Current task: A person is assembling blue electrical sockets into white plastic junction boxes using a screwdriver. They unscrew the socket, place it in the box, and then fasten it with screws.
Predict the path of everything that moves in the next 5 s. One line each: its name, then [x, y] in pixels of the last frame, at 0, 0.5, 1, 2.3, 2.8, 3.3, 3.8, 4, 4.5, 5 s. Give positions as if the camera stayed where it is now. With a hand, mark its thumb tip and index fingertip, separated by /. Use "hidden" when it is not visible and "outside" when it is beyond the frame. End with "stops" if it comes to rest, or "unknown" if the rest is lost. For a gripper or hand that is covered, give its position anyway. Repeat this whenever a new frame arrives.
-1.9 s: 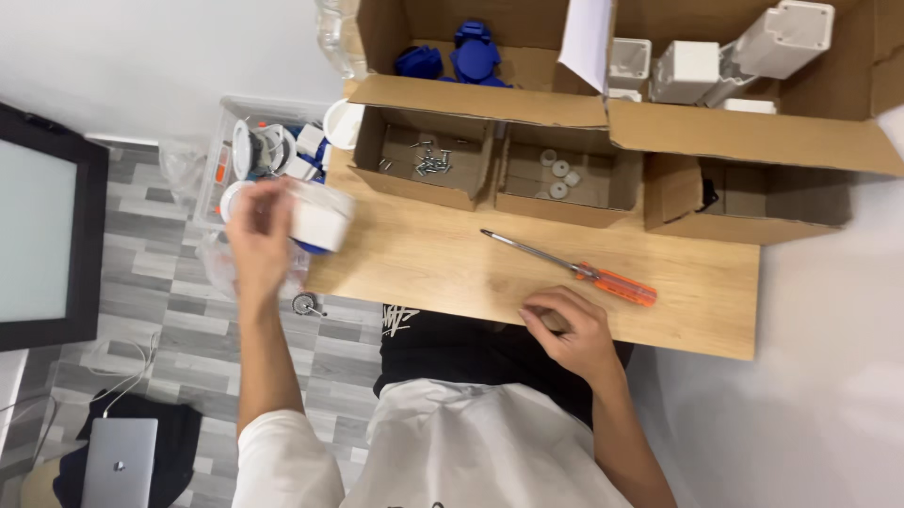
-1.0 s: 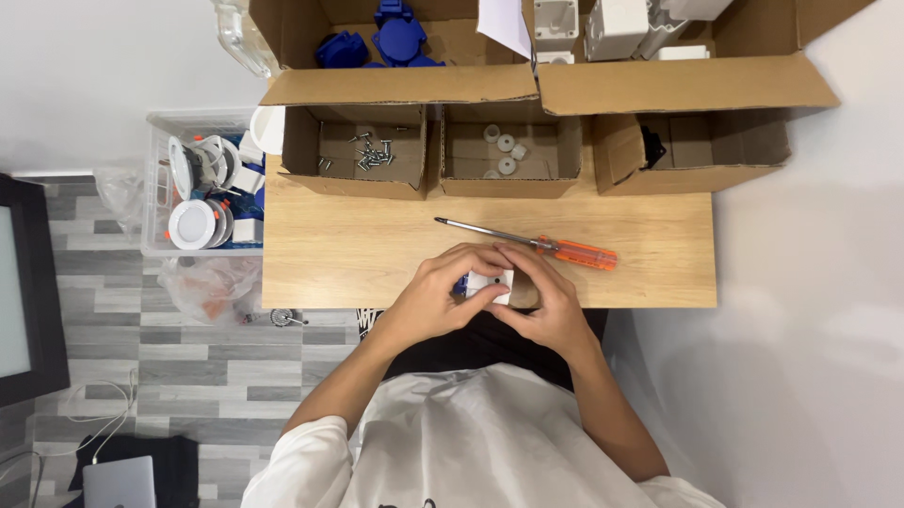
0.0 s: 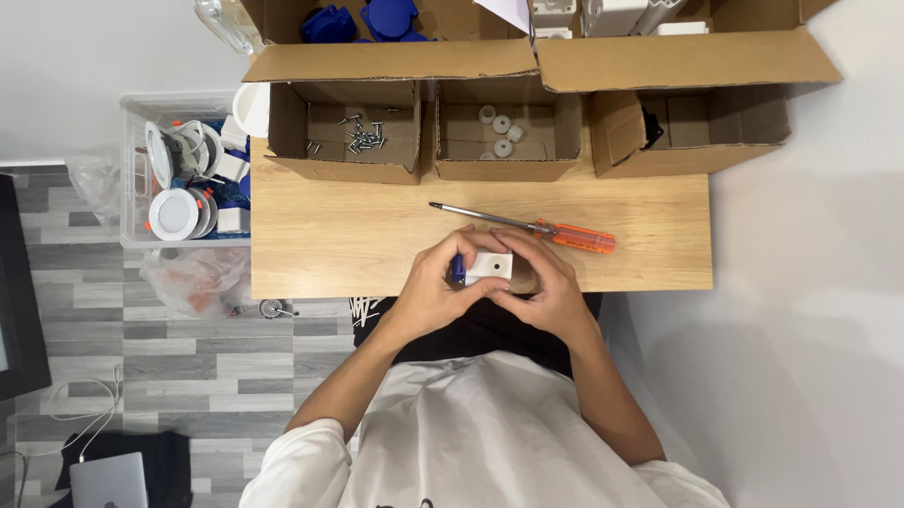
white junction box with blue socket: [483, 267] [483, 270] [484, 272] [481, 266] [481, 268] [472, 268] [428, 243] [436, 239] [462, 236] [462, 236]
orange-handled screwdriver: [525, 226] [525, 226] [525, 226] [525, 226] [525, 226] [545, 235] [563, 233] [604, 243] [607, 268] [601, 270]
white round rubber grommet: [497, 267] [495, 268] [481, 251] [475, 134] [478, 138] stops
left hand: [506, 284]/[471, 270] [507, 287]/[476, 269] [500, 264]/[497, 235] [490, 148]/[481, 147] [502, 211]/[498, 209] [467, 293]/[501, 274] [437, 285]/[428, 217] [464, 276]/[424, 231] [495, 258]/[465, 216] [496, 259]/[465, 213]
right hand: [486, 287]/[498, 236] [487, 289]/[497, 239] [481, 291]/[496, 240] [477, 292]/[492, 241] [480, 294]/[495, 239] [563, 261]/[587, 218] [607, 257]/[623, 240] [676, 264]/[676, 257] [678, 277]/[685, 268] [672, 277]/[675, 272]

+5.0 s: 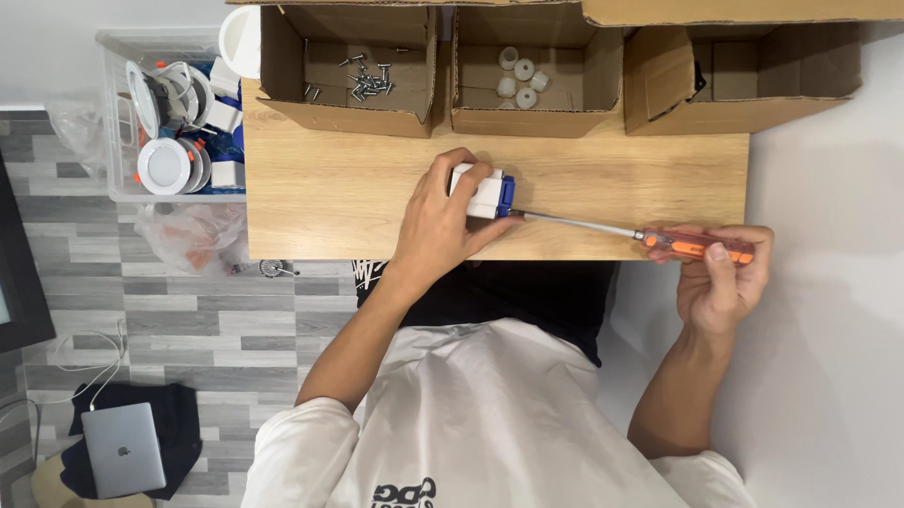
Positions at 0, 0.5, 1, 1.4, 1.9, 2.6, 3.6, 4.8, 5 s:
right hand: [713, 244]/[716, 238] [705, 230]/[691, 238] [667, 253]/[687, 239] [679, 229]/[663, 234] [670, 252]/[672, 214] [656, 254]/[672, 208] [662, 252]/[685, 239] [673, 251]/[676, 237] [665, 260]/[680, 267]

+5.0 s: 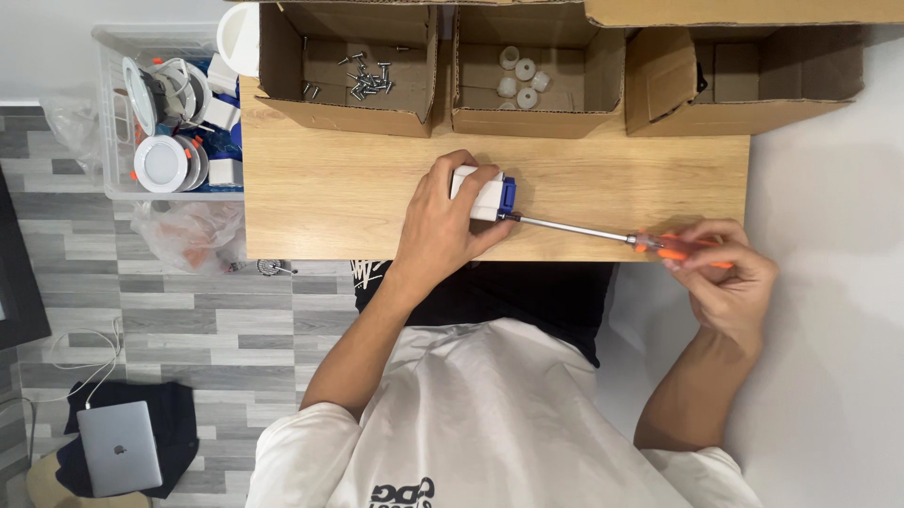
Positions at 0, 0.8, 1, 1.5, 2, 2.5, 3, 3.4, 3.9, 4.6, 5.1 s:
orange-handled screwdriver: [624, 238] [630, 238] [633, 239] [640, 241] [666, 231] [646, 235] [632, 235] [621, 240] stops
small silver screw: [503, 216] [512, 214] [511, 217] [467, 154] [417, 84] stops
left hand: [512, 218]/[493, 170] [520, 219]/[493, 171] [525, 234]/[506, 173] [448, 170]/[472, 179] [467, 191]/[468, 176] [496, 184]/[503, 158] [521, 231]/[520, 180] [515, 228]/[514, 203] stops
right hand: [667, 263]/[683, 269] [676, 267]/[695, 272] [677, 268]/[696, 270] [684, 272]/[705, 273] [727, 257]/[736, 239] [729, 251]/[723, 240] [709, 247]/[702, 237] [704, 244]/[676, 238] [666, 263]/[677, 264] [665, 259]/[676, 256] [671, 249]/[662, 236]

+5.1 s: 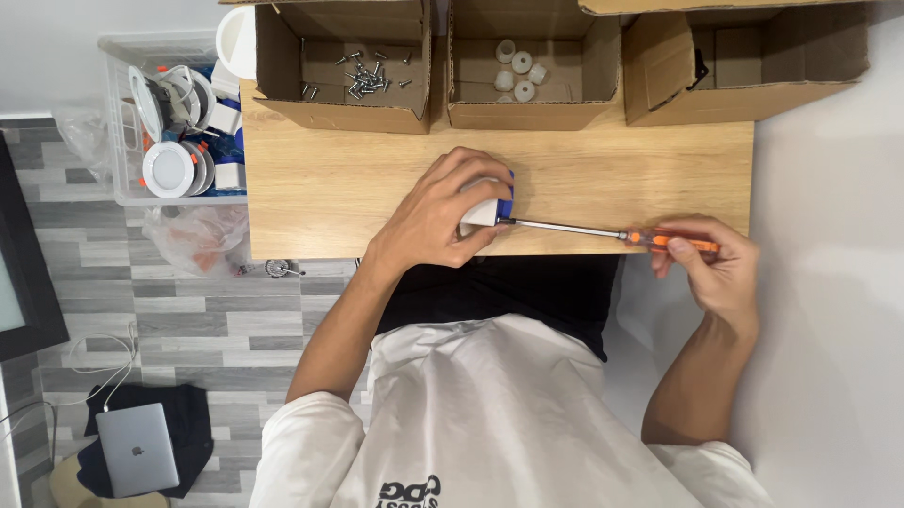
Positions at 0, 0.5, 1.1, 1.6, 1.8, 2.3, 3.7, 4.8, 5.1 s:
right hand: [672, 240]/[663, 228] [678, 249]/[669, 211] [655, 254]/[686, 217] [672, 244]/[682, 230] [661, 255]/[684, 231] [671, 247]/[687, 236] [666, 253]/[687, 238] [676, 266]/[696, 264] [678, 270]/[700, 268]

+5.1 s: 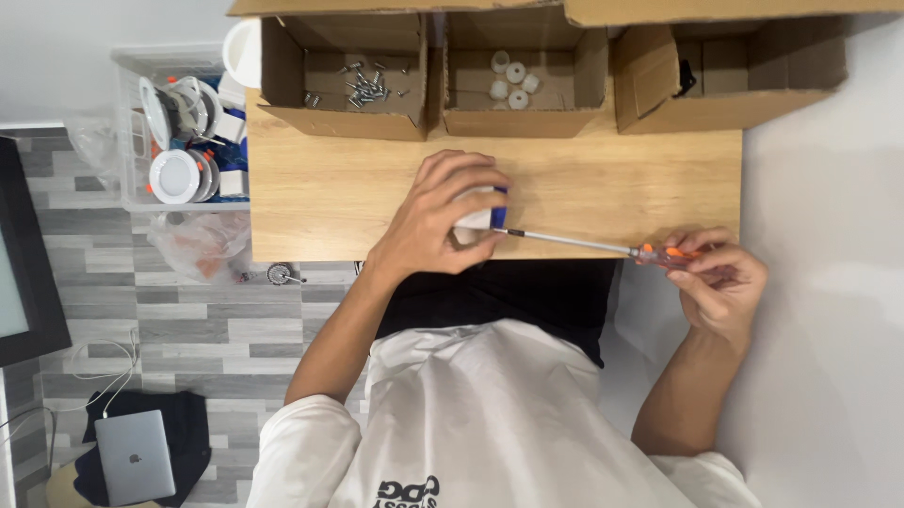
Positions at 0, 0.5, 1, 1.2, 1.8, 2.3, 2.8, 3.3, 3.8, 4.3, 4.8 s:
orange-handled screwdriver: [623, 250] [646, 248] [652, 239] [653, 230] [636, 241] [627, 236] [624, 229] [621, 229] [615, 233] [612, 235] [610, 241]
left hand: [505, 234]/[504, 204] [446, 164]/[456, 173] [405, 130]/[395, 125] [496, 258]/[503, 212] [492, 217]/[503, 194] [506, 214]/[500, 194] [507, 222]/[501, 192] [505, 223]/[502, 197] [504, 222]/[501, 200] [507, 232]/[501, 209] [508, 243]/[508, 216]
right hand: [672, 274]/[694, 272] [698, 272]/[715, 271] [705, 268]/[726, 260] [714, 252]/[727, 240] [715, 254]/[719, 244] [707, 247]/[709, 239] [699, 237]/[703, 231] [696, 231]/[690, 227] [677, 243]/[680, 234] [654, 260]/[671, 260] [656, 257]/[660, 241]

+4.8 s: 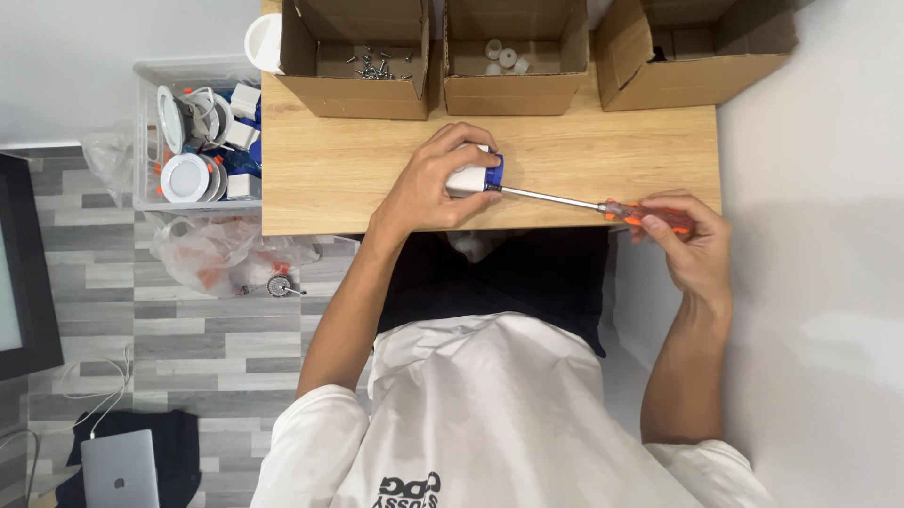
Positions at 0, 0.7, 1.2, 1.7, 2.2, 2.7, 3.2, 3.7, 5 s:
orange-handled screwdriver: [596, 206] [601, 200] [598, 202] [602, 198] [598, 202] [598, 208] [597, 208] [598, 198] [616, 214]
small silver screw: hidden hidden hidden [490, 192] [486, 204] [491, 210] [491, 208] [490, 199] [492, 194]
left hand: [501, 196]/[500, 167] [505, 198]/[500, 170] [503, 193]/[497, 168] [500, 183]/[495, 165] [493, 173]/[492, 157] [478, 178]/[488, 158] [478, 180]/[487, 159] [486, 182]/[490, 164] [491, 179]/[484, 178]
right hand: [640, 217]/[642, 202] [642, 210]/[649, 194] [661, 193]/[643, 194] [641, 214]/[658, 194] [641, 207]/[654, 195] [652, 200]/[651, 195] [658, 189]/[642, 201] [664, 197]/[656, 180] [668, 233]/[699, 234]

